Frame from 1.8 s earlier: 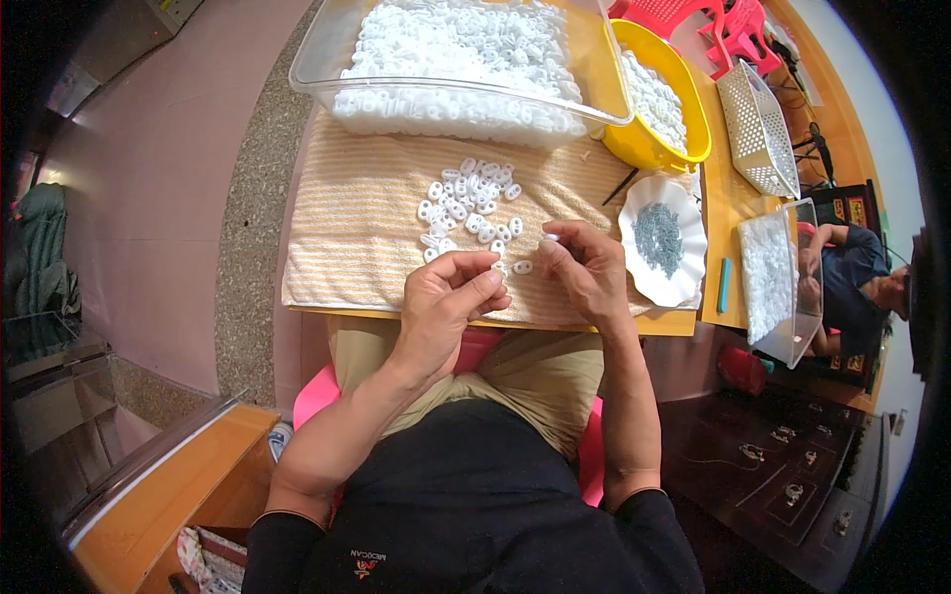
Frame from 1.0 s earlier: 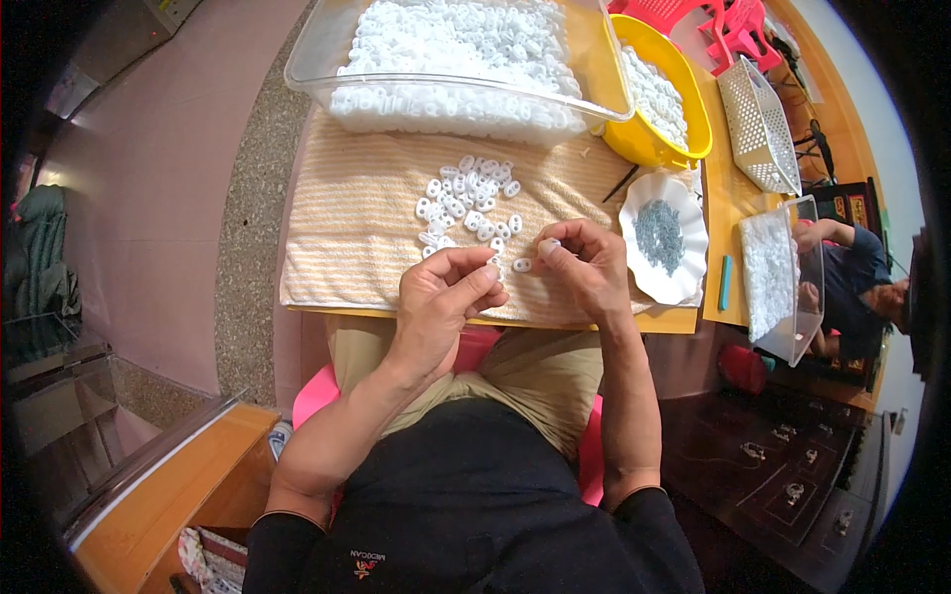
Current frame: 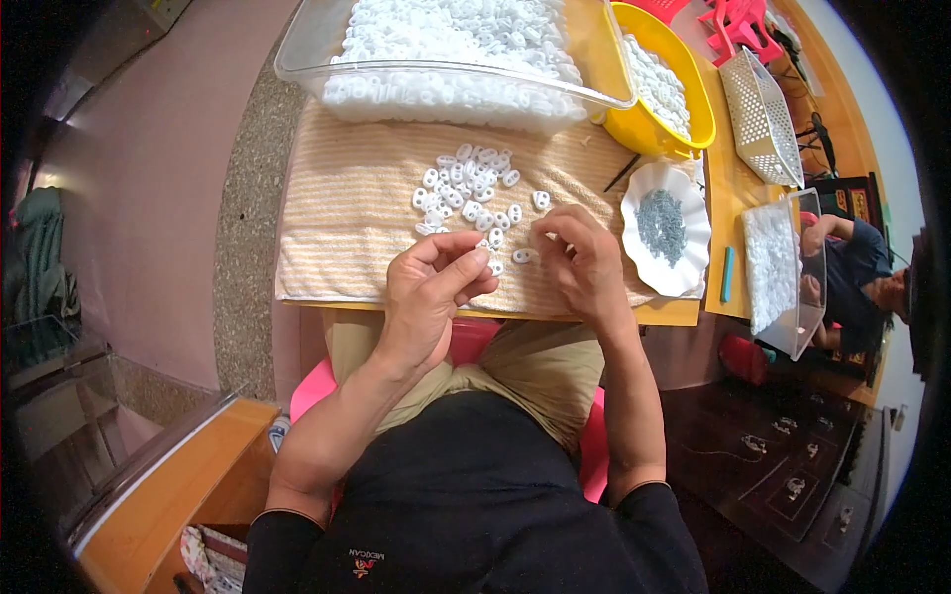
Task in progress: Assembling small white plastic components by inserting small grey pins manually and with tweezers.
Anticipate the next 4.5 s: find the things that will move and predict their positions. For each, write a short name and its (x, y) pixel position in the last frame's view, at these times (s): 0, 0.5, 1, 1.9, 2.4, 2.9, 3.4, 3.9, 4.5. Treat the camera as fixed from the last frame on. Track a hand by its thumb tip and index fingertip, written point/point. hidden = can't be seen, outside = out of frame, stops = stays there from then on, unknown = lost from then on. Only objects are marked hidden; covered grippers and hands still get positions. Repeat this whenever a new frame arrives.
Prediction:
small white plastic insert: (483, 247) (485, 249) (489, 252) (497, 257) (498, 262) (504, 268) (505, 271) stops
right hand: (550, 245)/(541, 226) (535, 266)/(538, 257) (540, 261)/(540, 253) (535, 269)/(532, 247) (529, 275)/(527, 248) (526, 282)/(522, 251) stops

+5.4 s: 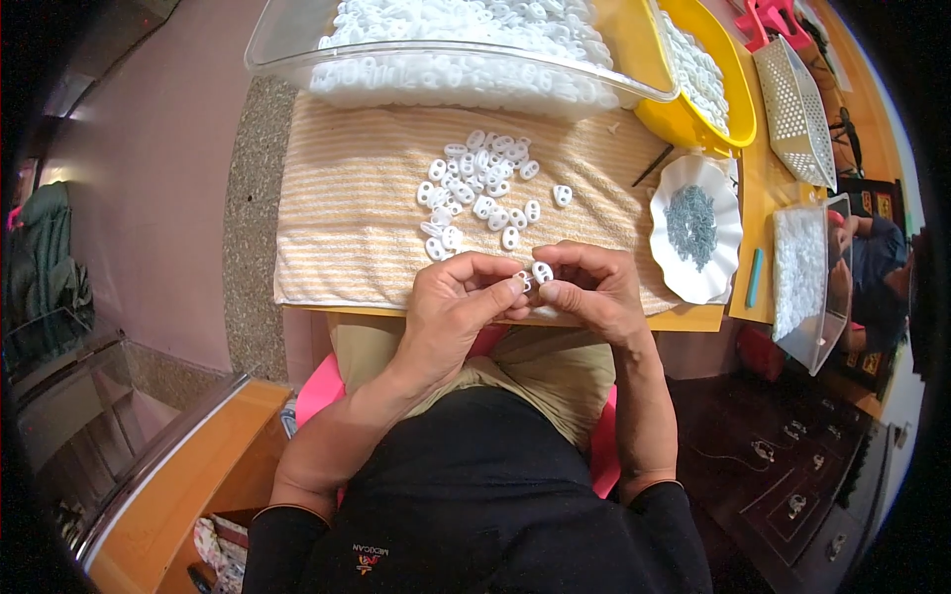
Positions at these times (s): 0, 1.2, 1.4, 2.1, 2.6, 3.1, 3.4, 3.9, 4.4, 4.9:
white oval two-hole plastic shell: (542, 273) (539, 281) (541, 281) (539, 281) (538, 283) (545, 291) (550, 297) (547, 311) (544, 316) (540, 323)
left hand: (516, 281)/(521, 269) (522, 286)/(524, 273) (523, 285)/(526, 274) (522, 286)/(525, 276) (521, 286)/(526, 280) (527, 293)/(531, 287) (533, 296)/(531, 287) (534, 315)/(519, 311) (531, 317)/(520, 316) (527, 324)/(513, 320)
right hand: (544, 291)/(535, 259) (543, 300)/(534, 265) (542, 301)/(534, 264) (540, 300)/(535, 264) (538, 298)/(533, 267) (542, 310)/(540, 279) (545, 320)/(544, 282) (542, 340)/(542, 294) (532, 344)/(537, 301) (529, 353)/(533, 304)

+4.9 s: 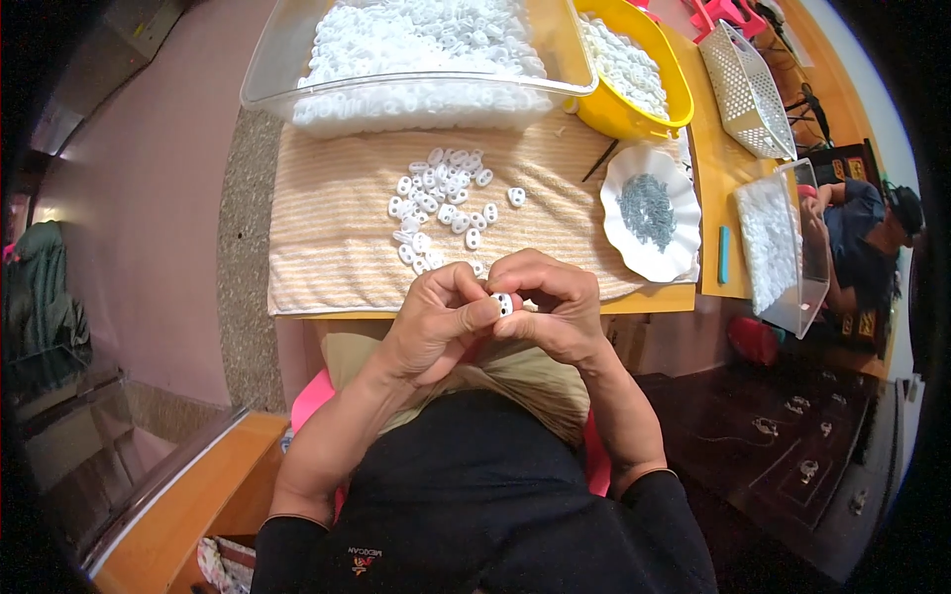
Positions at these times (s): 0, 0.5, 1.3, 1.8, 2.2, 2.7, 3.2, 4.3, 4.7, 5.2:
white oval two-hole plastic shell: (516, 196) (516, 196) (516, 196) (516, 196) (517, 196) (519, 208) (479, 253) (488, 271) (495, 271) (498, 269)
white oval two-hole plastic shell: (502, 304) (497, 299) (676, 167) hidden hidden hidden hidden hidden hidden hidden
left hand: (490, 305)/(478, 304) (486, 304)/(470, 302) (480, 285)/(478, 288) (472, 265)/(468, 270) (451, 253)/(449, 258) (465, 259)/(462, 257) (472, 261)/(477, 253) (487, 277)/(480, 271) (491, 284)/(492, 270) (488, 283)/(492, 268)
right hand: (495, 333)/(494, 288) (494, 327)/(490, 287) (657, 182)/(673, 157) (574, 188)/(580, 168) (528, 207)/(532, 185) (520, 214)/(524, 201) (492, 252)/(485, 254) (503, 275)/(504, 274) (515, 275)/(513, 265) (516, 271)/(510, 263)

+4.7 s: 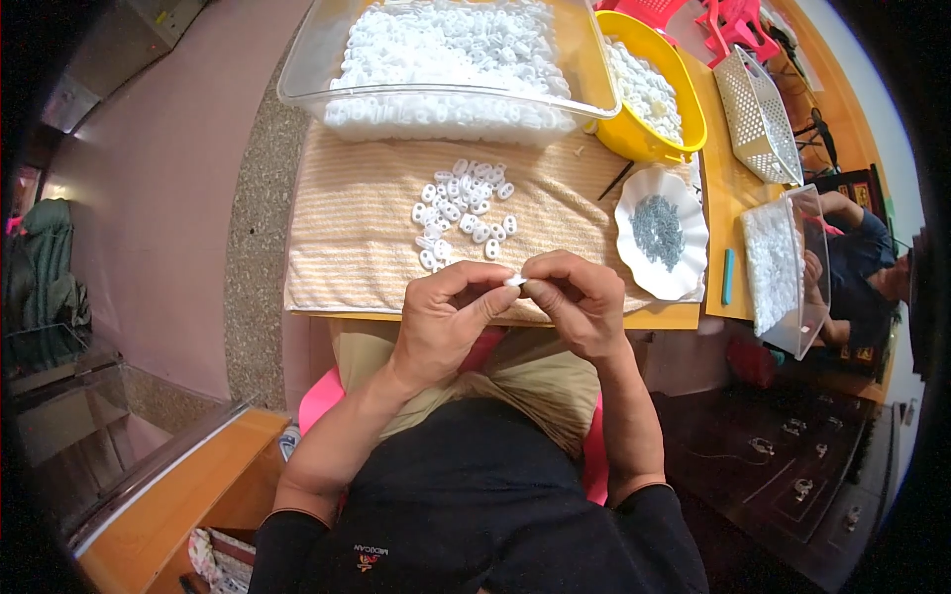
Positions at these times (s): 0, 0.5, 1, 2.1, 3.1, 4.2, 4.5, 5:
white oval two-hole plastic shell: (514, 281) (516, 279) (513, 282) (498, 279) (493, 268) (502, 277) stops
left hand: (509, 293)/(510, 279) (506, 292)/(509, 278) (508, 293)/(514, 269) (498, 285)/(497, 274) (490, 272)/(493, 262) (500, 282)/(504, 264) stops
right hand: (532, 286)/(530, 276) (532, 282)/(527, 275) (530, 276)/(521, 273) (511, 278)/(516, 282) (552, 250)/(540, 267) (540, 259)/(528, 270) (548, 256)/(534, 266) (548, 254)/(536, 265)

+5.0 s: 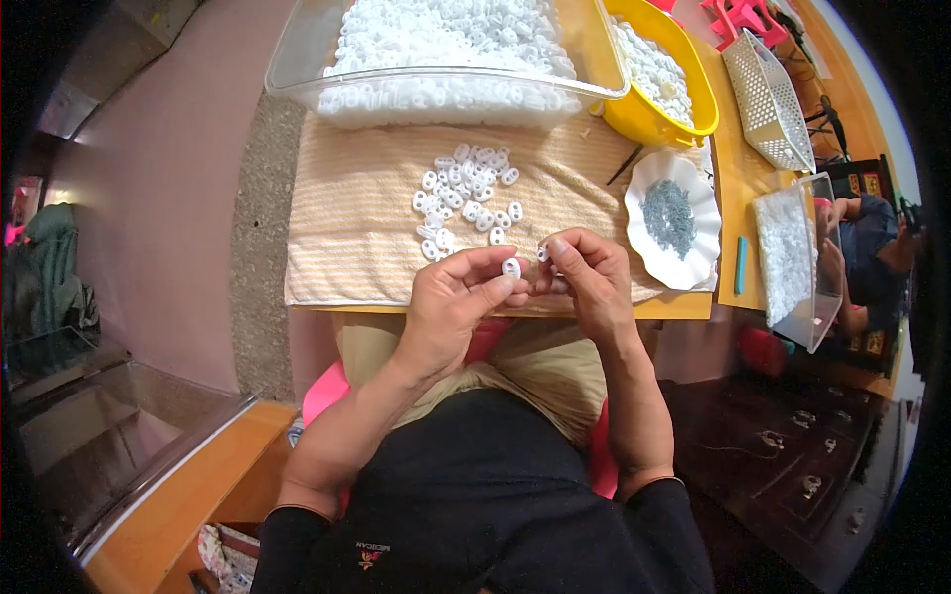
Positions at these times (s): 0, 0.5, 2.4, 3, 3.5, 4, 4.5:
left hand: (506, 279)/(512, 250) (483, 270)/(497, 240) (481, 271)/(492, 247) (481, 273)/(494, 250) stops

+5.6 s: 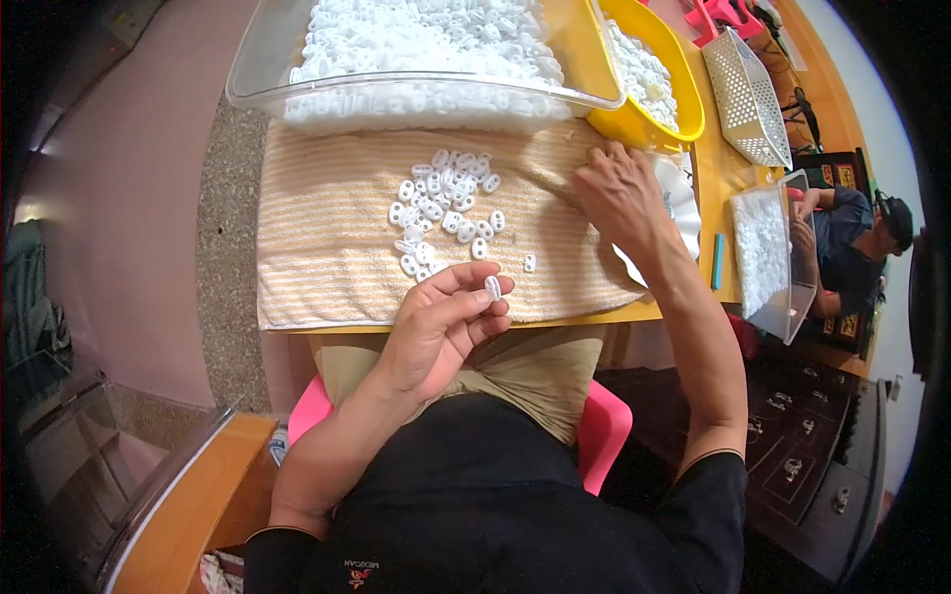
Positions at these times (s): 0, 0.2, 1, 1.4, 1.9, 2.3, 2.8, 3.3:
black tweezers: hidden hidden (621, 283) (584, 285) (564, 297) (556, 304) (553, 314) (552, 306)
right hand: (606, 201)/(595, 187) (605, 192)/(599, 178) (596, 275)/(600, 229) (560, 291)/(540, 276) (536, 306)/(532, 291) (525, 312)/(525, 300) (524, 317)/(518, 303) (524, 307)/(520, 293)

